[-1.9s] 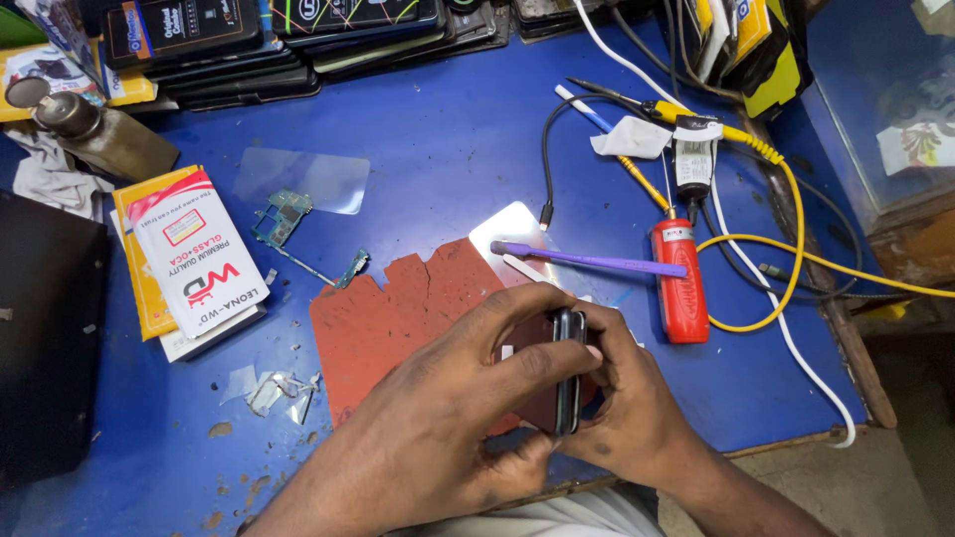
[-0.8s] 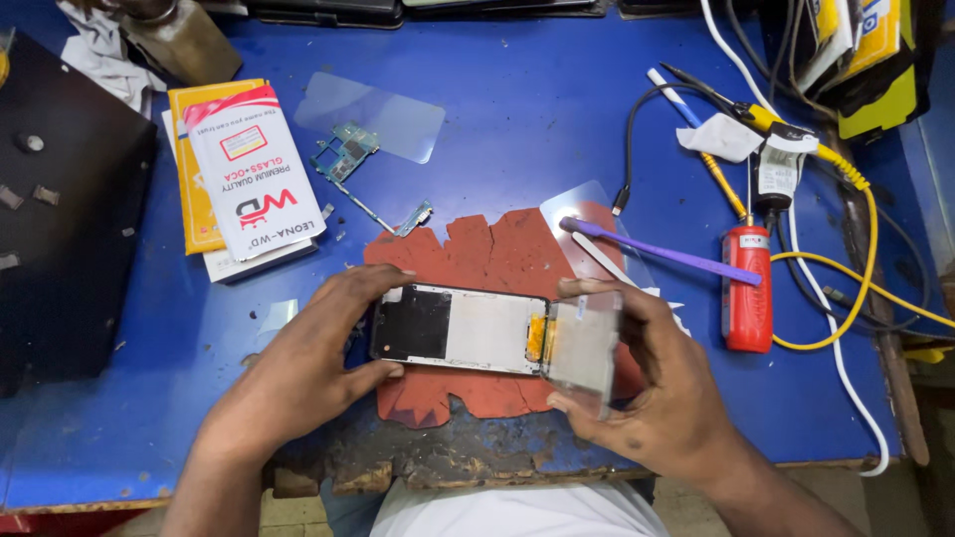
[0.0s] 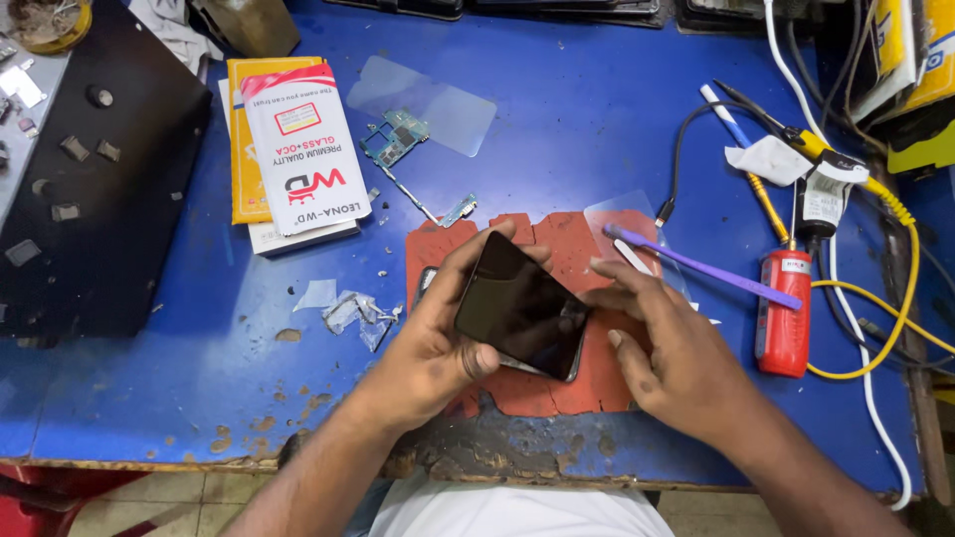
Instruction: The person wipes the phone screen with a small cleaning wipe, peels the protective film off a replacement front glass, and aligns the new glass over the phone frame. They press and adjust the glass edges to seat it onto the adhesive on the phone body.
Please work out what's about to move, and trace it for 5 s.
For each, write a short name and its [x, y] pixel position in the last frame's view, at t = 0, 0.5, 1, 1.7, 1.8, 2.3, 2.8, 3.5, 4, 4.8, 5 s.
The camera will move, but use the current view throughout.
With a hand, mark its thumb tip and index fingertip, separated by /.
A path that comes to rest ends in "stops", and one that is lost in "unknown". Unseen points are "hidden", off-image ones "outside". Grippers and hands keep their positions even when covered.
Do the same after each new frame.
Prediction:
black phone display panel: [521, 306] [470, 321] [464, 319] [470, 325] [471, 325] [472, 326] [476, 326] [471, 325] [477, 328] stops
left hand: [494, 360]/[504, 227] [399, 302]/[482, 238] [368, 310]/[465, 241] [366, 326]/[471, 236] [364, 325]/[470, 234] [369, 326]/[464, 235] [369, 335]/[465, 237] [368, 333]/[462, 233] [370, 341]/[470, 242] stops
right hand: [616, 339]/[604, 261] [573, 402]/[570, 333] [549, 394]/[533, 305] [547, 394]/[534, 314] [546, 393]/[534, 315] [546, 391]/[536, 314] [549, 391]/[536, 316] [552, 387]/[544, 305] [547, 387]/[542, 301] [549, 391]/[535, 312] [547, 394]/[537, 309]

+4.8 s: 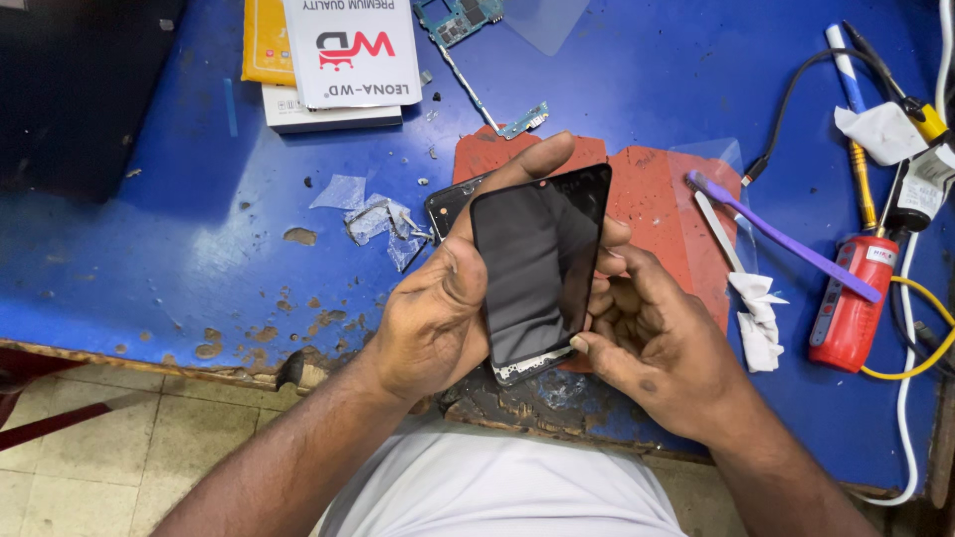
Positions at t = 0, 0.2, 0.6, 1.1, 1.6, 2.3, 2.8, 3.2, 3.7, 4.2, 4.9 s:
left hand: [452, 257]/[558, 147] [452, 254]/[558, 155] [455, 257]/[554, 149] [452, 260]/[559, 159] [454, 260]/[558, 163] [449, 261]/[558, 162] [443, 265]/[556, 161] [439, 264]/[555, 166] [438, 270]/[555, 166] [434, 272]/[558, 170] [435, 277]/[562, 164]
right hand: [587, 344]/[587, 257] [584, 347]/[590, 254] [592, 350]/[593, 263] [579, 348]/[577, 281] [579, 350]/[573, 285] [577, 354]/[568, 294] [571, 356]/[567, 285] [565, 356]/[561, 278] [557, 357]/[560, 278] [551, 357]/[553, 301] [542, 362]/[544, 311]

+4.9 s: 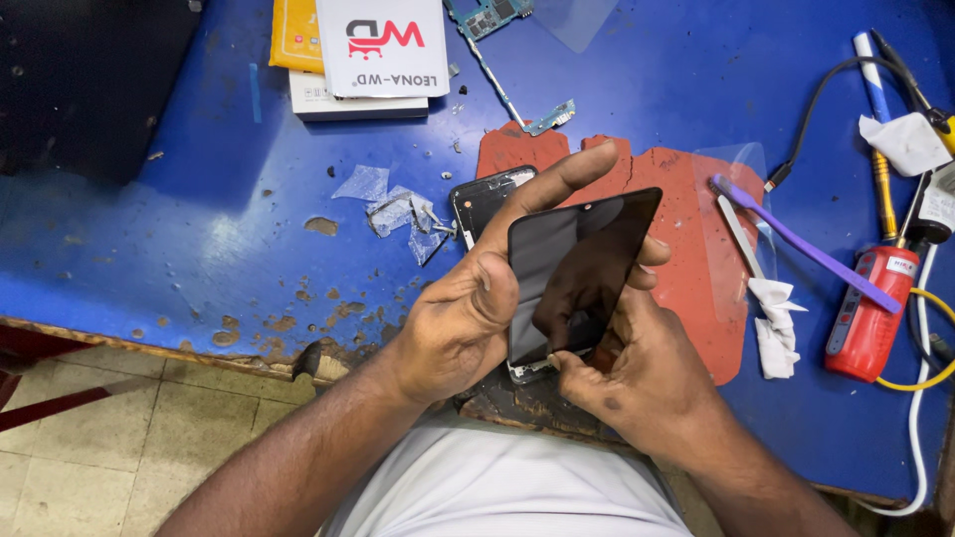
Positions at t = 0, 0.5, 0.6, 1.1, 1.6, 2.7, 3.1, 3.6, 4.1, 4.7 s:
black phone display panel: [573, 276] [575, 277] [576, 277] [565, 257] [574, 257] [587, 259] [585, 260] stops
left hand: [480, 272]/[597, 162] [477, 273]/[593, 172] [478, 274]/[592, 171] [502, 254]/[568, 173] [525, 372]/[516, 310] [532, 364]/[533, 323] [532, 364]/[530, 313] [532, 365]/[527, 310] [532, 364]/[541, 328] [531, 363]/[539, 315]
right hand: [560, 362]/[563, 311] [556, 365]/[557, 314] [557, 369]/[563, 296] [570, 364]/[577, 264] [572, 361]/[571, 311] [573, 360]/[576, 316] [572, 361]/[573, 310] [570, 360]/[575, 323] [571, 359]/[573, 315] [571, 359]/[578, 331]

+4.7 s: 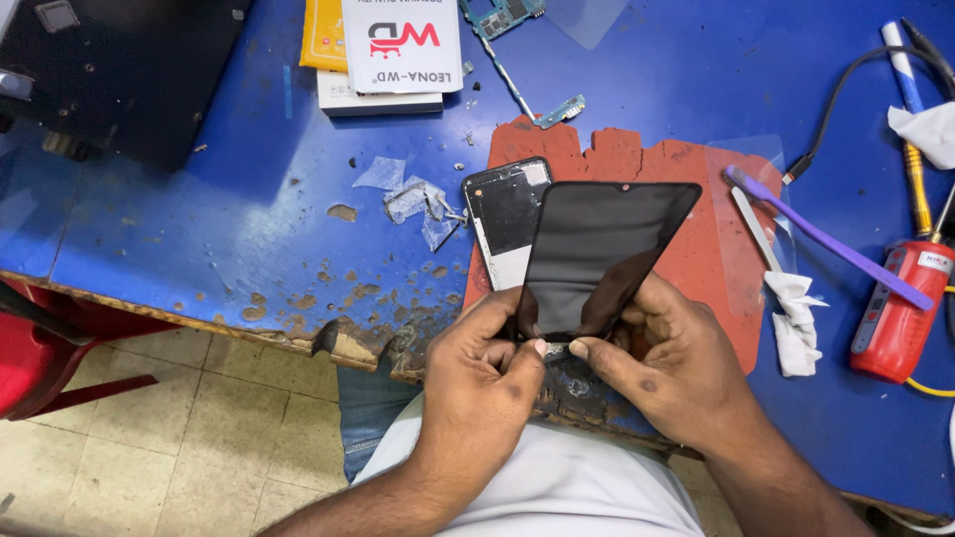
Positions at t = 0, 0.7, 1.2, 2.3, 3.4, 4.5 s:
left hand: [538, 350]/[548, 304] [535, 346]/[529, 288] [535, 350]/[528, 291] [527, 355]/[518, 272] [523, 357]/[509, 275] [518, 356]/[500, 275]

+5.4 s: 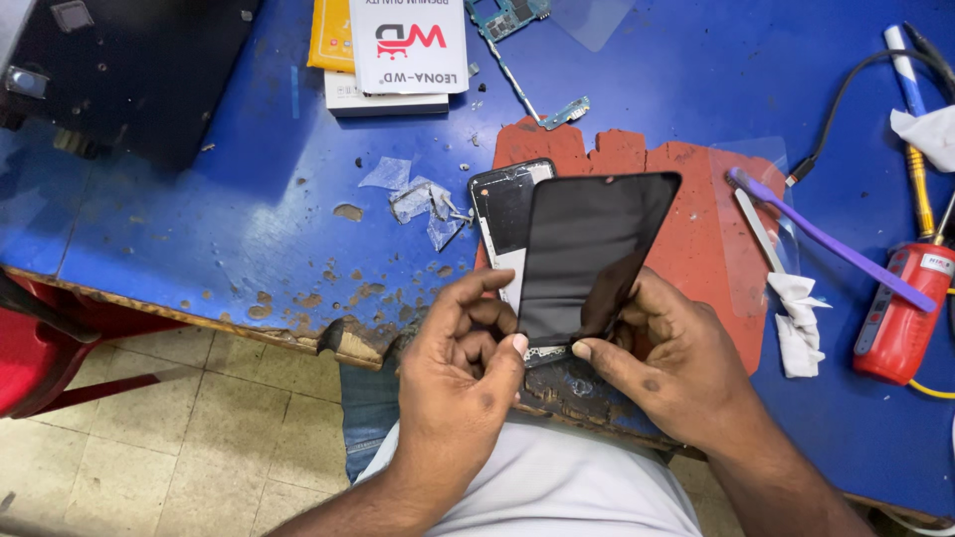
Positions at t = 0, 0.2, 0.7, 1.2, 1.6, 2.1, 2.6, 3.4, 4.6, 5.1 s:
black phone display panel: [589, 255] [586, 257] [588, 254] [584, 257] [560, 267] [558, 257] [561, 265] [561, 262] [577, 281] [585, 283]
left hand: [518, 350]/[508, 282] [520, 346]/[509, 281] [519, 344]/[496, 267] [520, 337]/[499, 266] [514, 338]/[487, 269] [521, 355]/[510, 313] [531, 349]/[521, 299] [528, 342]/[521, 301] [526, 359]/[519, 331] [524, 358]/[522, 317]
right hand: [582, 349]/[588, 316] [582, 349]/[587, 314] [584, 350]/[582, 304] [582, 350]/[579, 294] [577, 353]/[581, 321] [577, 353]/[581, 325] [579, 353]/[578, 322] [579, 354]/[585, 333] [555, 357]/[571, 308] [554, 353]/[568, 296]

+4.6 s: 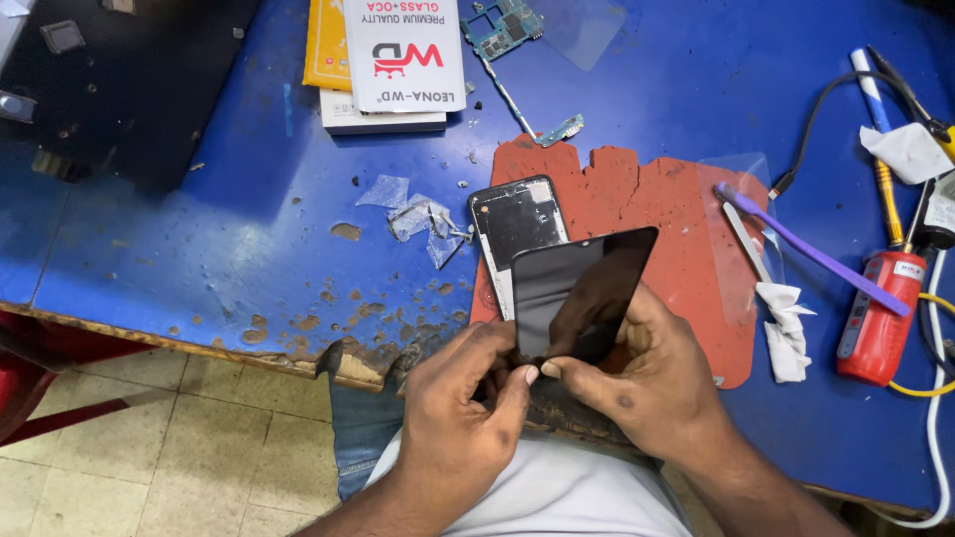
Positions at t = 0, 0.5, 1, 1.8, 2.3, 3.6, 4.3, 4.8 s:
black phone display panel: [576, 295] [584, 297] [587, 300] [587, 299] [572, 295] [554, 292] [552, 295] [556, 305]
left hand: [528, 374]/[521, 346] [527, 373]/[524, 332] [520, 377]/[524, 326] [531, 373]/[524, 326] [539, 373]/[527, 358] [537, 368]/[522, 368] stops
right hand: [556, 370]/[571, 322] [555, 366]/[567, 310] [547, 365]/[564, 311] [582, 380]/[599, 282] [581, 369]/[597, 289] [603, 367]/[623, 264] [607, 354]/[631, 252] [608, 346]/[630, 248]

